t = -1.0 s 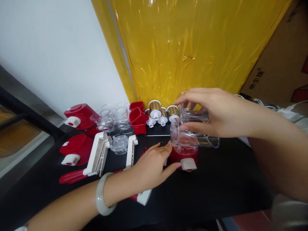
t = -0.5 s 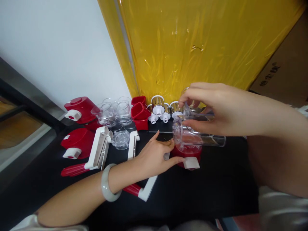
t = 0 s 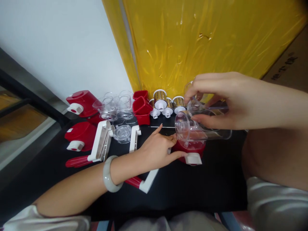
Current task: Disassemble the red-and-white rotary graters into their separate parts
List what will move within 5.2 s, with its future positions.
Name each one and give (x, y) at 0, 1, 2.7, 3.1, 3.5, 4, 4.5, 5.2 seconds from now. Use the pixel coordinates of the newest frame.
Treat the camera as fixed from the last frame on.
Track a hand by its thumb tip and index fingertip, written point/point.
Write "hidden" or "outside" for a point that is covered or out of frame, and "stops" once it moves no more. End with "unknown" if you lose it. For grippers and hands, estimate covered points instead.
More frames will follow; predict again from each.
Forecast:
clear plastic grater housing: (200, 126) (231, 107) (211, 108) (209, 105) (208, 102) (206, 106) (202, 107) (207, 107)
red grater base with white knob: (190, 150) (191, 144) (65, 123) stops
white crank with red grip: (152, 176) (152, 176) (152, 176) (152, 176) (152, 176) (152, 176) (138, 188) (107, 179)
black and yellow screwdriver: (169, 127) (169, 127) (169, 127) (169, 127) (169, 127) (169, 127) (169, 127) (175, 135)
left hand: (187, 157)/(181, 149) (193, 159)/(198, 129) (73, 117)/(50, 117) (50, 116)/(9, 108) (133, 155)/(131, 139) (161, 166)/(153, 152) (151, 168)/(148, 163) (125, 155)/(123, 133)
right hand: (197, 119)/(190, 108) (235, 98)/(225, 80) (216, 97)/(210, 89) unknown

